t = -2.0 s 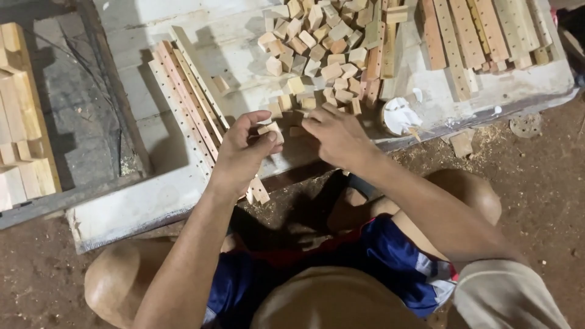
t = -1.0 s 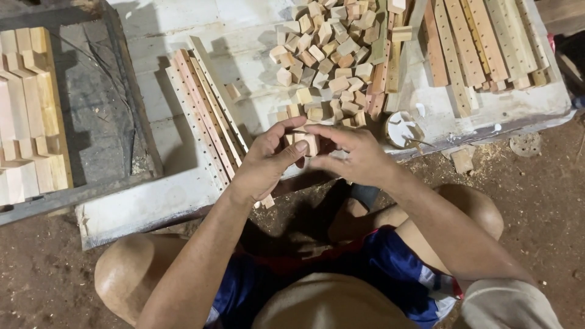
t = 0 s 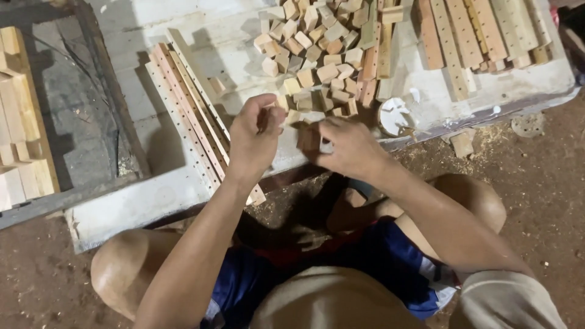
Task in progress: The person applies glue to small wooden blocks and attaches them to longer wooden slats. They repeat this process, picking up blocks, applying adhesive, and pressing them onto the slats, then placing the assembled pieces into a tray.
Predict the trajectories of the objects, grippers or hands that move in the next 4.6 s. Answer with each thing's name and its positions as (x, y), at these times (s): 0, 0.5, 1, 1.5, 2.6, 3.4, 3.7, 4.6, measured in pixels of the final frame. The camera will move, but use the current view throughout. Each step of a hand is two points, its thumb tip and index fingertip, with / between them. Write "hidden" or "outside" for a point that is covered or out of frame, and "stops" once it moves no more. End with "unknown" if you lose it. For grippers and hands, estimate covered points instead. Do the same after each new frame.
small wooden block: (280, 104) (307, 144) (340, 138) (354, 135) (360, 136) (359, 145) stops
thin glue applicator stick: (408, 129) (408, 129) (408, 129) (416, 129) (416, 119) (373, 145) (373, 148) (373, 139)
left hand: (277, 111)/(276, 99) (295, 134)/(306, 131) (333, 136)/(339, 123) (352, 139)/(354, 125) (354, 139)/(359, 121) (352, 143)/(365, 125) stops
right hand: (311, 155)/(318, 140) (303, 158)/(305, 129) (431, 131)/(429, 116) (421, 146)/(428, 131) (432, 122)/(424, 132) (386, 155)/(382, 150) (385, 159)/(382, 152) (381, 152)/(380, 142)

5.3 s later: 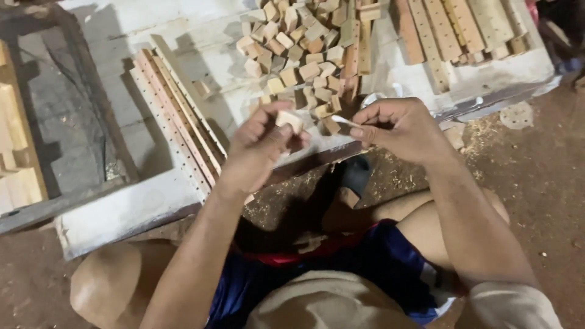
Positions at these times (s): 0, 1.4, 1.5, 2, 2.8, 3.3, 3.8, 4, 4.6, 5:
small wooden block: (290, 122) hidden hidden hidden hidden hidden hidden hidden hidden (267, 151)
small wooden block: hidden (296, 140) (310, 139) (330, 142) (326, 148) (323, 147) (328, 145) (331, 144) (308, 129) (275, 128)
thin glue applicator stick: (347, 122) (389, 109) (394, 113) (390, 115) (346, 144) (342, 152) (390, 112) (394, 120) stops
left hand: (289, 126)/(291, 103) (293, 155)/(295, 131) (308, 155)/(309, 128) (333, 157)/(325, 133) (330, 161)/(322, 135) (326, 159)/(318, 134) (331, 156)/(317, 134) (336, 156)/(324, 134) (308, 148)/(295, 117) (188, 143)/(166, 143)
right hand: (354, 138)/(352, 128) (397, 121)/(395, 120) (397, 122)/(396, 120) (401, 131)/(397, 130) (354, 151)/(351, 147) (353, 162)/(351, 156) (401, 123)/(399, 119) (405, 133)/(405, 126) (322, 133)/(324, 141) (284, 127)/(286, 138)

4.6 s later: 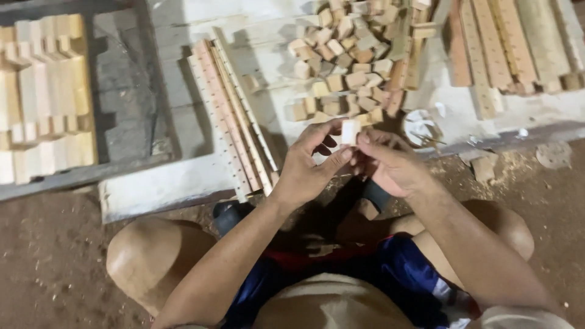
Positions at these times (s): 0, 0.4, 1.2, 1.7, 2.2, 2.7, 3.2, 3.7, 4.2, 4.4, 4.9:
small wooden block: (349, 133) (316, 127) (285, 122) (290, 123) (317, 106) (367, 133) (388, 186) (374, 196) (374, 198) (373, 195) (372, 191)
pale wooden slat with holes: (217, 129) (217, 129) (212, 129) (217, 129) (245, 100) (304, 126) (385, 200) (380, 208) (382, 212) (382, 210) (382, 207)
left hand: (348, 150)/(340, 118) (228, 131)/(208, 127) (221, 140)/(215, 130) (217, 144)/(219, 137) (253, 136)/(255, 119) (310, 125)/(305, 102) (380, 209)/(379, 178) (379, 208)/(371, 164) (385, 213)/(374, 169) (383, 212)/(373, 170) (377, 200)/(367, 166)
right hand: (361, 138)/(360, 146) (325, 127)/(325, 138) (289, 122)/(293, 135) (295, 123)/(299, 137) (322, 105)/(323, 113) (364, 144)/(371, 144) (393, 195)/(409, 187) (385, 200)/(390, 197) (379, 202)/(387, 201) (381, 201)/(387, 202) (377, 195)/(383, 196)

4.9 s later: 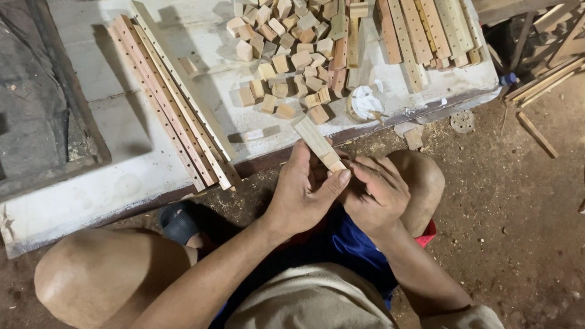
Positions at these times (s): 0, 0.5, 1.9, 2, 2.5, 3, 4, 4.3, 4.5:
left hand: (340, 171)/(325, 140) (344, 172)/(327, 138) (342, 172)/(326, 137) (338, 172)/(326, 139) (337, 173)/(325, 141) (336, 170)/(325, 141) (342, 177)/(326, 140) (345, 178)/(324, 128) (342, 170)/(324, 137)

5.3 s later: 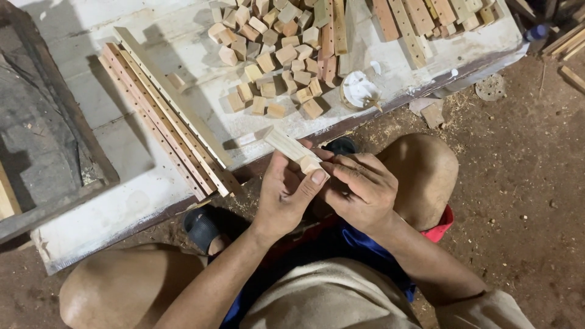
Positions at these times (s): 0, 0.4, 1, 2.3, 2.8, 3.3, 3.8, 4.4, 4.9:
small wooden block: (245, 140) (245, 140) (245, 140) (245, 140) (245, 140) (244, 138) (352, 131) (328, 157) (315, 164)
small wooden block: (309, 165) (310, 164) (309, 161) (297, 140) (236, 244) (222, 208) (357, 219) hidden hidden
pale wooden slat with holes: (326, 175) (326, 174) (326, 172) (322, 143) (256, 179) (160, 156) (332, 190) (329, 175) (325, 180)
left hand: (319, 173)/(310, 144) (321, 171)/(310, 144) (318, 167)/(307, 140) (301, 182)/(285, 116) (253, 207)/(259, 193) (177, 160)/(153, 178) (324, 174)/(316, 157) (317, 174)/(309, 133) (320, 174)/(305, 141)
right hand: (328, 169)/(322, 166) (325, 168)/(325, 167) (325, 166)/(323, 162) (332, 153)/(336, 142) (277, 183)/(269, 174) (251, 150)/(246, 135) (338, 147)/(362, 134) (327, 165)/(339, 155) (323, 167)/(331, 161)

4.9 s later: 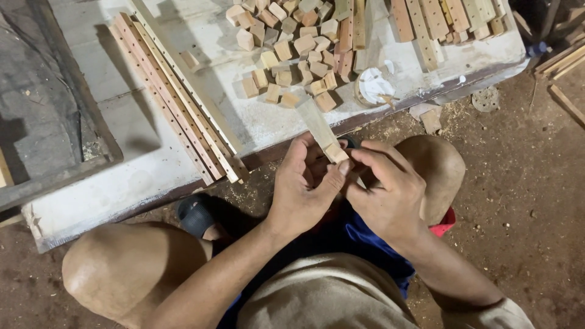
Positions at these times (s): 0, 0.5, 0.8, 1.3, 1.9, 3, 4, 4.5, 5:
small wooden block: (336, 154) (339, 157) (337, 155) (335, 154) (340, 147) (344, 146) (337, 151) (335, 147) (331, 140)
pale wooden slat with holes: (346, 171) (349, 173) (349, 172) (349, 170) (352, 163) (355, 161) (352, 166) (349, 163) (343, 159)
left hand: (344, 164)/(329, 131) (350, 168)/(333, 136) (347, 166)/(332, 137) (344, 165)/(332, 137) (348, 164)/(336, 122) (327, 142)/(340, 125) (347, 161)/(341, 132) (344, 156)/(338, 131) (346, 153)/(337, 126)
right hand: (344, 159)/(353, 153) (347, 160)/(355, 163) (343, 158)/(354, 161) (339, 156)/(349, 160) (356, 151)/(355, 151) (339, 151)/(354, 152) (343, 156)/(352, 158) (342, 151)/(349, 156) (339, 150)/(342, 152)

